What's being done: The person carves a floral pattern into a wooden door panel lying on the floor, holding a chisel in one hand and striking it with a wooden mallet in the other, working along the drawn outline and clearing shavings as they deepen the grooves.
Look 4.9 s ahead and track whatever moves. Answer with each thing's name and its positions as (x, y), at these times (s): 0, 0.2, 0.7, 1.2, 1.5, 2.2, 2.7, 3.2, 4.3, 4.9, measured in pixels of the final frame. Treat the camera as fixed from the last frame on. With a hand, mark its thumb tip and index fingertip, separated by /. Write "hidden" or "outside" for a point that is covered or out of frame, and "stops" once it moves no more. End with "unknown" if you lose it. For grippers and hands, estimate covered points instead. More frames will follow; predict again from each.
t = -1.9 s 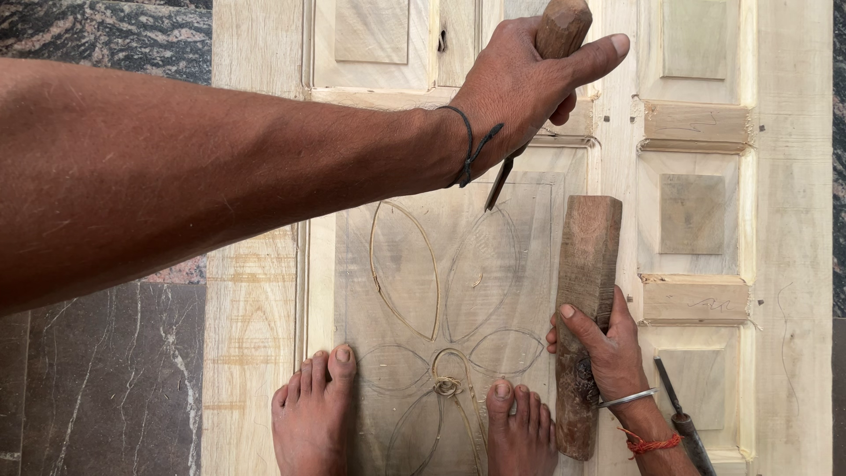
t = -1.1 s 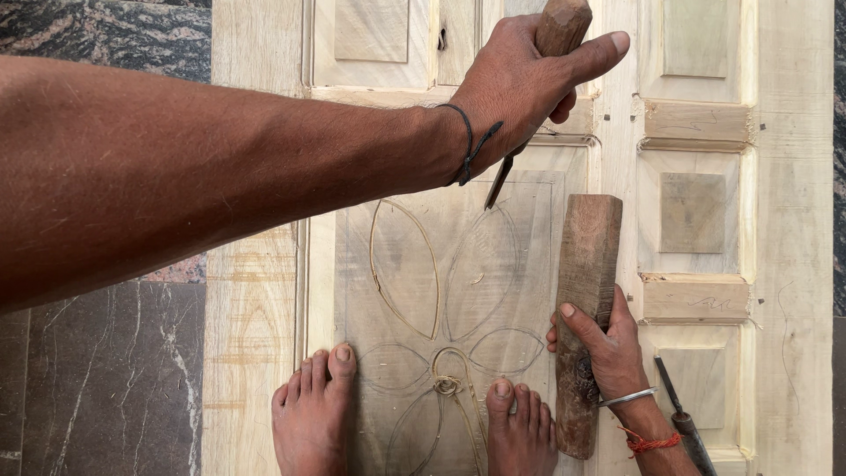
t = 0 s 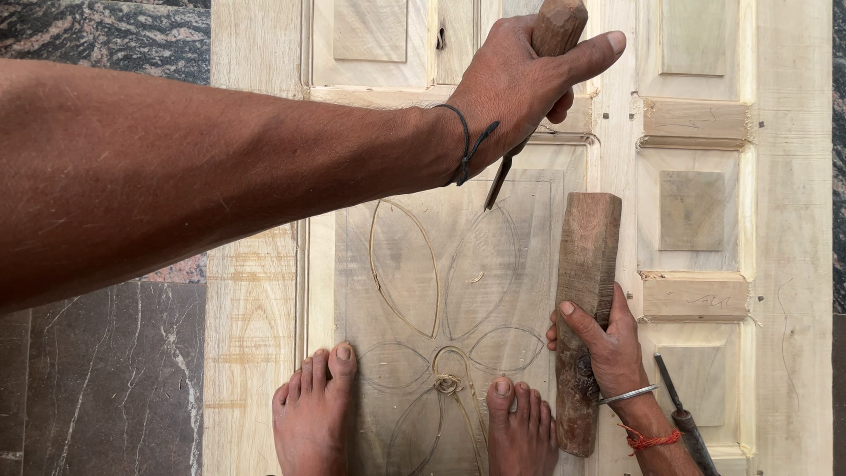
wooden-handled chisel: (558, 29) (557, 29) (588, 51) (604, 67) (604, 81) (573, 149) (576, 86) (594, 124) (605, 126) (607, 146)
wooden block mallet: (584, 300) (584, 300) (585, 303) (583, 313) (581, 311) (569, 298) (576, 297) (577, 308) (580, 311) (688, 236)
left hand: (621, 51)/(573, 88) (621, 51)/(572, 89) (623, 90)/(587, 116) (641, 100)/(604, 123) (637, 115)/(600, 132) (605, 176)/(552, 180) (614, 122)/(559, 140) (345, 372)/(336, 336) (342, 389)/(327, 357) (339, 396)/(338, 358)
right hand: (564, 302)/(573, 291) (564, 303)/(574, 291) (564, 306)/(573, 294) (562, 316)/(570, 298) (560, 318)/(567, 304) (551, 311)/(561, 295) (556, 310)/(564, 297) (557, 314)/(563, 304) (560, 316)/(566, 307) (623, 274)/(683, 234)

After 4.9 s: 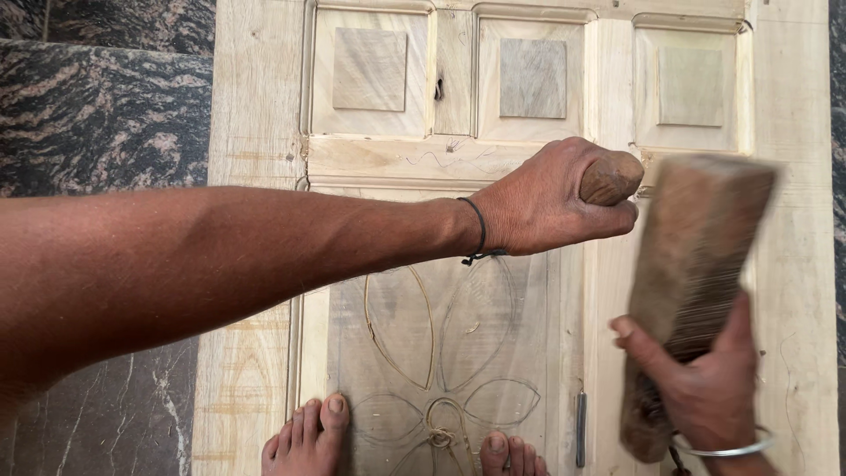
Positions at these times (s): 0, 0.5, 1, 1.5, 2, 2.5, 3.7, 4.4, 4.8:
wooden-handled chisel: (608, 180) (635, 182) (639, 171) (637, 165) (630, 159) (630, 157) (629, 163) (642, 173) (650, 175)
wooden block mallet: (687, 291) (736, 192) (750, 236) (582, 345) (584, 340) (583, 340) (572, 358) (571, 364) (573, 365)
right hand: (622, 327)/(682, 286) (708, 268)/(746, 187) (665, 297)/(739, 252) (547, 356)/(573, 339) (551, 350)/(568, 340) (551, 352)/(570, 336) (537, 366)/(560, 356) stops

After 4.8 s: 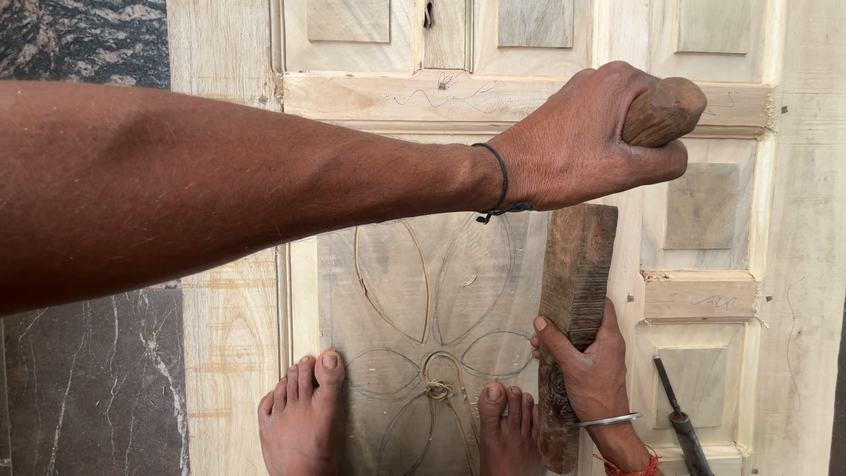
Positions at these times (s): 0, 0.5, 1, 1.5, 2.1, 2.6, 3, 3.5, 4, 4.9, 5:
wooden-handled chisel: (660, 114) (662, 107) (660, 110) (663, 107) (660, 108) (656, 135) (659, 124) (658, 113) (653, 110) (668, 108) (665, 114)
wooden block mallet: (572, 315) (573, 314) (573, 314) (574, 313) (574, 313) (616, 291) (796, 229) (712, 253) (581, 310) (564, 317) (565, 318)
right hand: (538, 319)/(560, 306) (539, 320)/(562, 306) (539, 319)/(562, 305) (539, 320)/(562, 306) (540, 319)/(563, 304) (580, 301)/(608, 282) (723, 235)/(735, 256) (636, 275)/(696, 240) (547, 310)/(568, 298) (530, 318)/(557, 303) (531, 319)/(557, 304)

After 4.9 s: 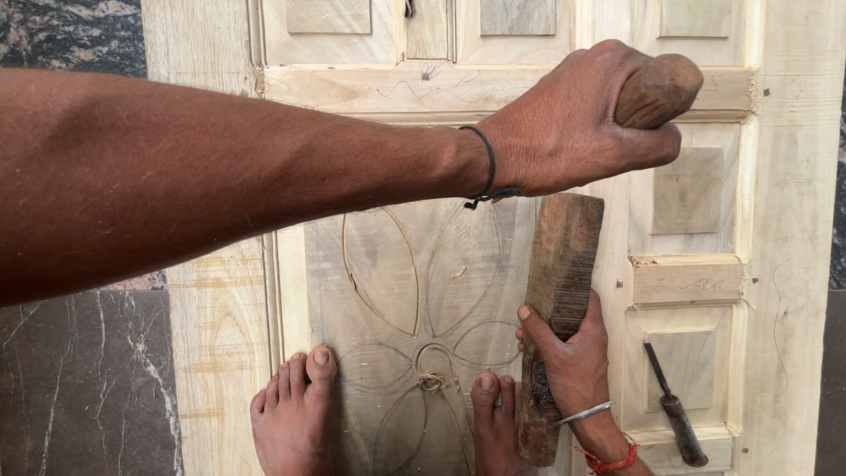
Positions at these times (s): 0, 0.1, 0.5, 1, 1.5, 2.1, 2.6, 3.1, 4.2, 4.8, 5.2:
wooden-handled chisel: (656, 93) (654, 98) (649, 97) (649, 105) (656, 102) (685, 127) (717, 137) (737, 134) (756, 171) (757, 176) (753, 169)
wooden block mallet: (556, 307) (557, 307) (558, 308) (558, 306) (559, 306) (762, 223) hidden hidden hidden hidden hidden
left hand: (327, 378)/(317, 340) (327, 378)/(314, 341) (329, 375)/(311, 342) (328, 375)/(316, 340) (329, 377)/(317, 339) (320, 386)/(312, 347) (314, 393)/(296, 359) (302, 405)/(290, 367) (273, 426)/(259, 382) (262, 435)/(248, 394) (262, 433)/(244, 397)
right hand: (522, 308)/(550, 293) (523, 309)/(550, 294) (523, 310)/(551, 293) (523, 309)/(551, 291) (524, 309)/(552, 292) (581, 304)/(613, 275) (475, 415)/(486, 394) (472, 418)/(476, 402) (453, 438)/(462, 423) (443, 447)/(451, 431) (441, 448)/(450, 436)

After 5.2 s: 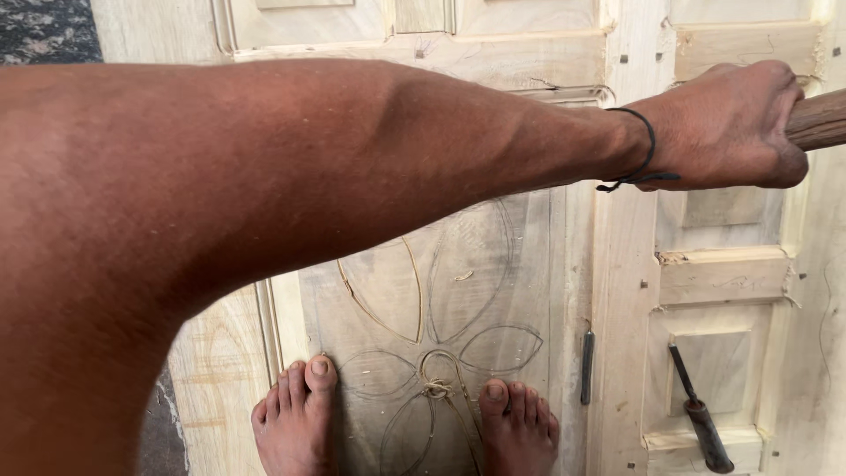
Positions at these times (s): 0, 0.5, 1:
left hand: (331, 383)/(311, 353) (320, 379)/(290, 367) (326, 390)/(302, 357)

